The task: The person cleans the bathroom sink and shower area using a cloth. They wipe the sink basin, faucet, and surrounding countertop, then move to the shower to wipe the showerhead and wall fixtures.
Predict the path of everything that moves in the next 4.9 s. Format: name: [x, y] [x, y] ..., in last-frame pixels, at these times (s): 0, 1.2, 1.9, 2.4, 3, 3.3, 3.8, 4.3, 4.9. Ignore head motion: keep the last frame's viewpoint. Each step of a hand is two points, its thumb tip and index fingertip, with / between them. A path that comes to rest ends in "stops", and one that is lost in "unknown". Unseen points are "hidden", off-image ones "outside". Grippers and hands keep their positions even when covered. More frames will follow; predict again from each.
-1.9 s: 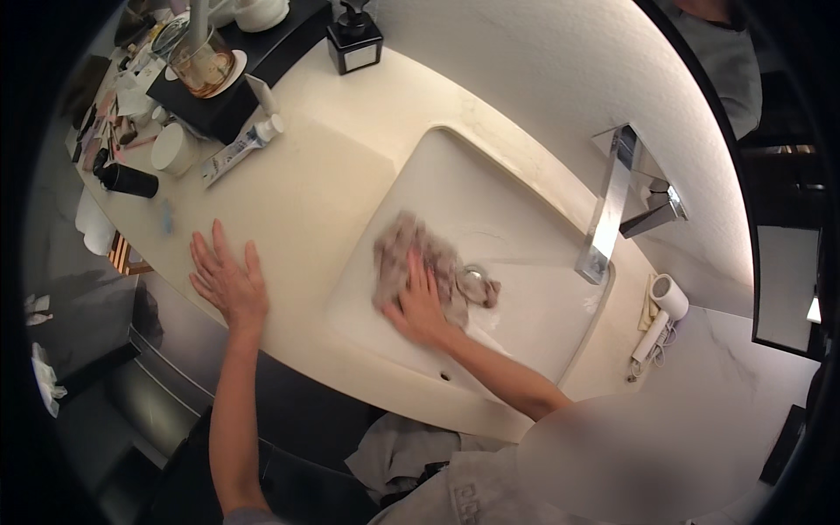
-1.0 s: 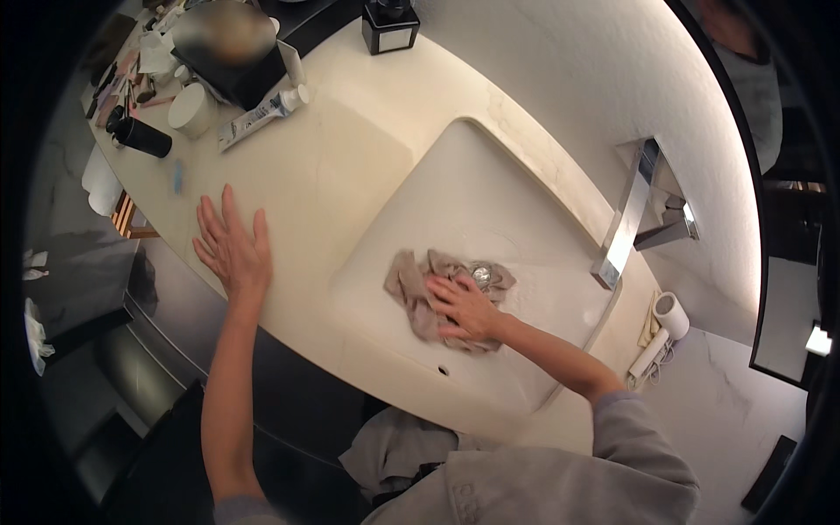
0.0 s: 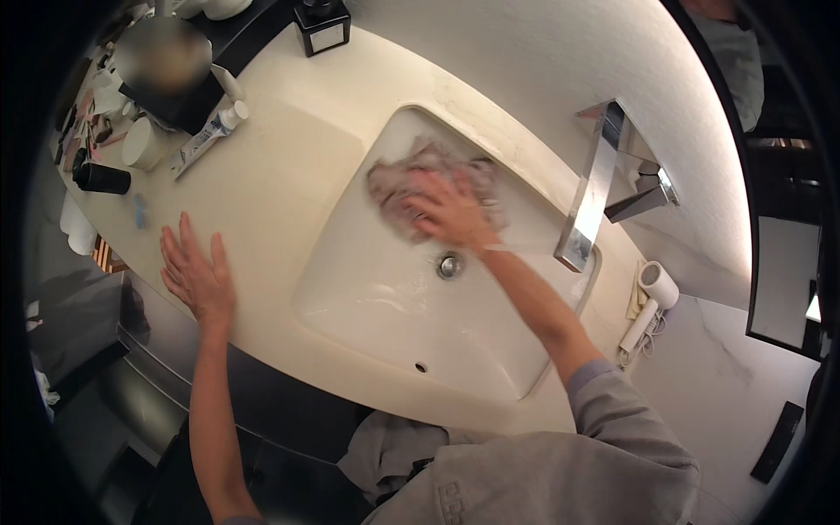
pinkish-gray cleaning cloth: [423, 188] [447, 236] [439, 237] [435, 240] [428, 301] [434, 176] [508, 278] [459, 273] [464, 269]
left hand: [215, 236]/[182, 215] [365, 302]/[369, 280] [423, 211]/[448, 228] [423, 195]/[448, 217] [355, 304]/[360, 273] [395, 207]/[412, 158] [420, 260]/[433, 230] [447, 223]/[459, 236] [426, 231]/[437, 213]
right hand: [421, 232]/[407, 208] [454, 255]/[468, 240] [415, 238]/[424, 241] [408, 247]/[422, 239] [387, 309]/[392, 288] [409, 206]/[407, 193] [493, 296]/[500, 267] [429, 248]/[436, 258] [502, 285]/[497, 290]

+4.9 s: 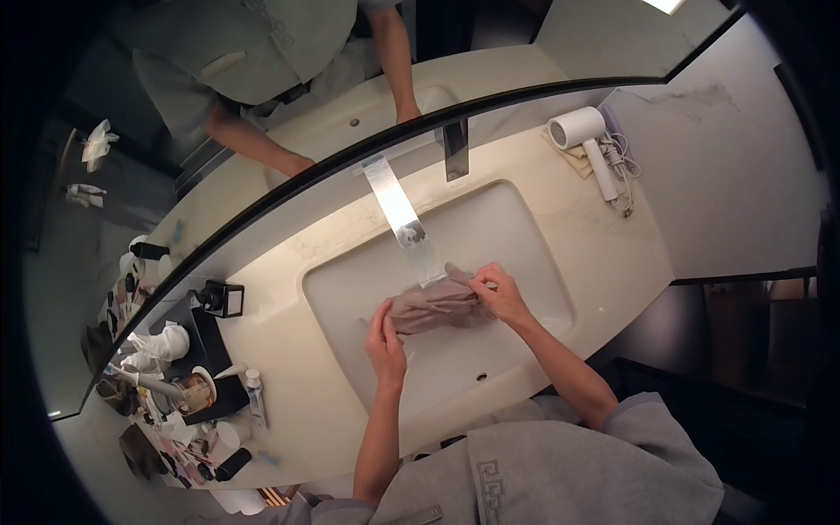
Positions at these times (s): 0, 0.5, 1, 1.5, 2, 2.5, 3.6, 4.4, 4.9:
pinkish-gray cleaning cloth: [436, 306] [447, 324] [423, 357] [457, 334] [413, 338] [460, 230] [418, 307] [451, 283] [408, 283]
left hand: [390, 318]/[386, 300] [427, 368]/[413, 346] [406, 381]/[396, 368] [413, 387]/[400, 384] [394, 384]/[374, 359] [404, 300]/[385, 272] [408, 301]/[395, 302] [434, 280]/[420, 265] [372, 273]/[374, 269]
right hand: [470, 284]/[472, 288] [429, 358]/[436, 348] [456, 323]/[455, 325] [521, 302]/[522, 291] [419, 373]/[407, 358] [460, 255]/[453, 242] [434, 315]/[425, 285] [450, 263]/[456, 252] [447, 266]/[450, 254]

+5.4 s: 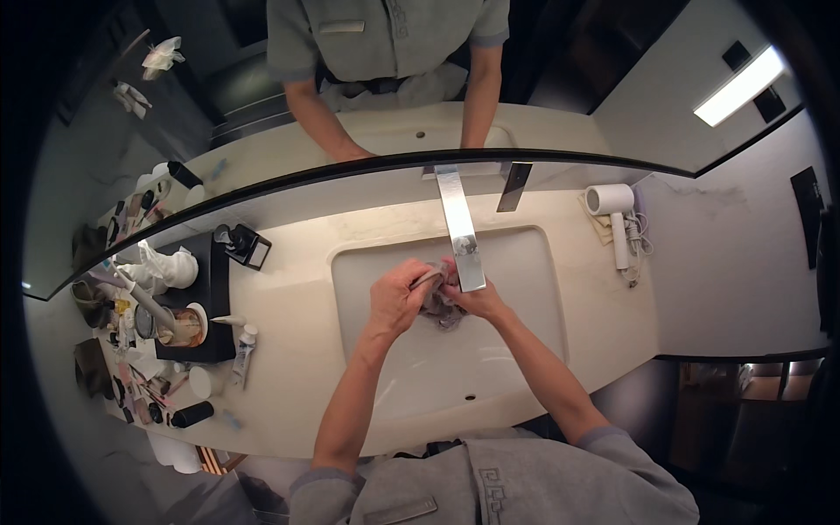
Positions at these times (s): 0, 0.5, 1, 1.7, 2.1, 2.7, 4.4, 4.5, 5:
pinkish-gray cleaning cloth: [440, 297] [431, 288] [488, 263] [453, 251] [436, 284] [418, 289] [453, 295] [439, 283] [462, 316]
left hand: [427, 274]/[428, 271] [421, 280]/[422, 279] [434, 282]/[439, 285] [453, 246]/[463, 248] [406, 268]/[418, 268] [396, 272]/[407, 268] [421, 308]/[435, 327] [416, 285]/[453, 283] [441, 308]/[461, 312]
right hand: [448, 296]/[446, 267] [449, 292]/[448, 278] [507, 250]/[505, 246] [444, 219]/[452, 216] [468, 312]/[476, 305] [427, 304]/[425, 277] [470, 296]/[459, 282] [458, 301]/[447, 280] [461, 284]/[464, 276]

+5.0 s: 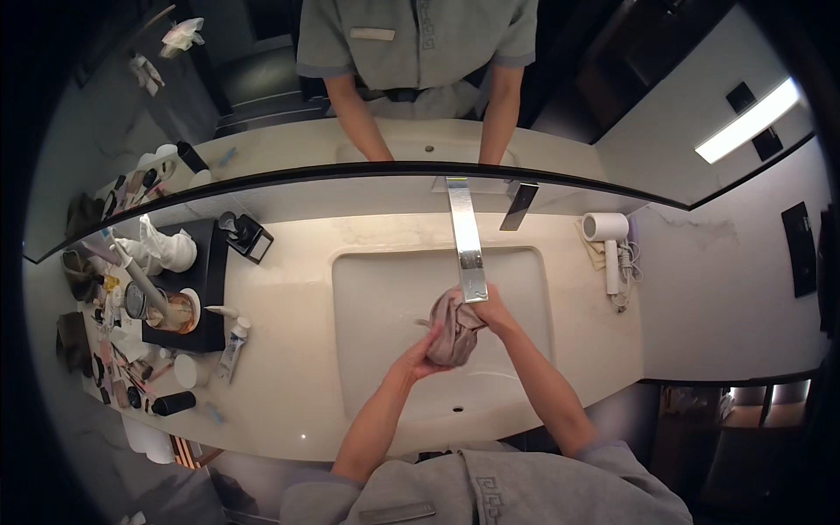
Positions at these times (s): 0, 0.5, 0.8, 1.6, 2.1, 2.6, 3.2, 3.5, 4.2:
pinkish-gray cleaning cloth: [453, 329] [449, 337] [444, 343] [453, 355] [455, 355] [438, 357] [440, 370] [453, 366] [444, 351]
left hand: [433, 320]/[451, 325] [447, 346]/[477, 333] [459, 346]/[463, 346] [434, 347]/[473, 354] [477, 363]/[470, 365] [442, 354]/[461, 359] [467, 382]/[473, 381] [484, 376]/[474, 386] [460, 354]/[452, 362]
right hand: [454, 298]/[457, 291] [474, 264]/[459, 261] [437, 316]/[435, 317] [480, 314]/[436, 315] [433, 330]/[444, 336] [444, 314]/[417, 318] [419, 335]/[442, 336] [418, 342]/[438, 348] [434, 316]/[436, 333]

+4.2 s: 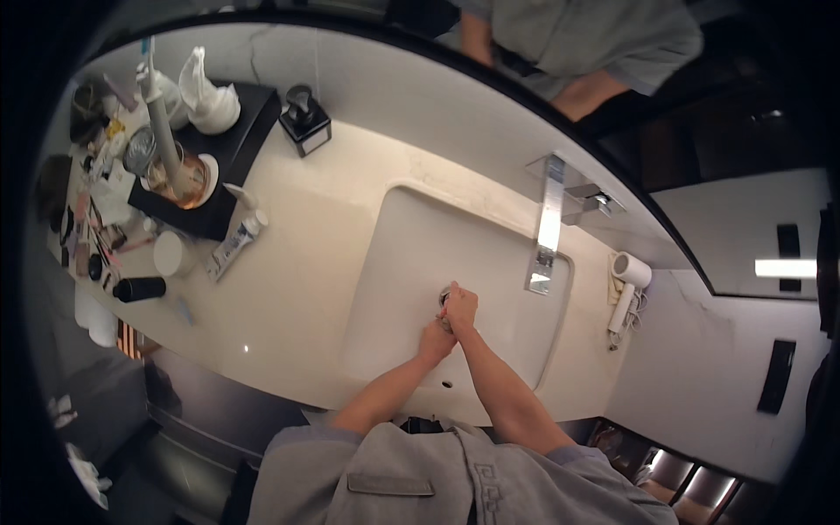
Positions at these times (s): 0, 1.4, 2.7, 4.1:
pinkish-gray cleaning cloth: [448, 319] [588, 399] [306, 271] [519, 280]
left hand: [463, 328]/[451, 333] [573, 369]/[572, 368] [297, 317]/[291, 312] [514, 276]/[493, 291]
right hand: [453, 281]/[448, 299] [607, 423]/[627, 410] [321, 299]/[319, 278] [521, 280]/[511, 285]

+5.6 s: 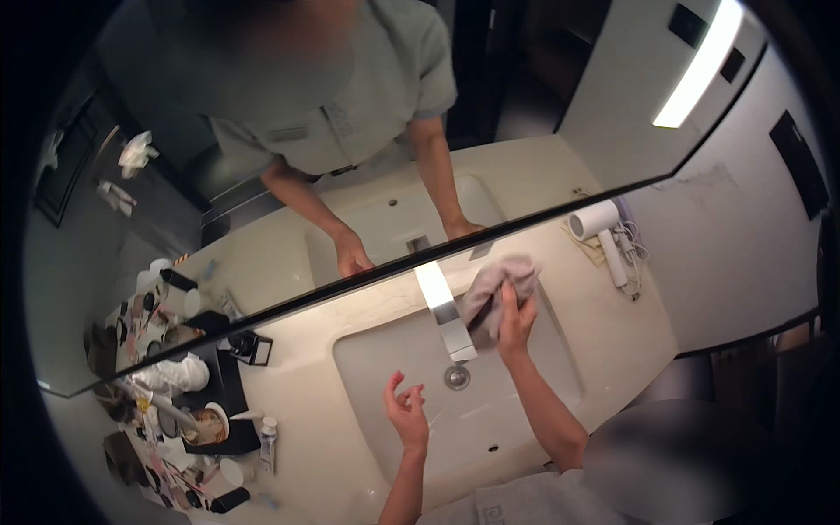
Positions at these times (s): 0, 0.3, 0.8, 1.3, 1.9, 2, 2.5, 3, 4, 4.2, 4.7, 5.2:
pinkish-gray cleaning cloth: [499, 291] [507, 253] [544, 245] [593, 413] [397, 506] [355, 488] [347, 488] [441, 419] [491, 316] [528, 385] [384, 381] [452, 482]
left hand: [416, 389]/[396, 374] [462, 382]/[446, 365] [477, 408]/[473, 390] [492, 438]/[490, 426] [375, 511]/[356, 504] [359, 500]/[339, 493] [344, 498]/[332, 487] [348, 491]/[318, 488] [348, 489]/[315, 487] [345, 488]/[315, 484] [347, 487]/[314, 486] [457, 522]/outside
right hand: [493, 288]/[496, 277] [485, 263]/[497, 246] [535, 253]/[546, 240] [584, 413]/[596, 406] [409, 494]/[387, 466] [384, 500]/[355, 484] [356, 479]/[346, 473] [446, 414]/[439, 382] [518, 316]/[499, 313] [557, 396]/[543, 400] [378, 367]/[385, 342] [461, 482]/[434, 479]

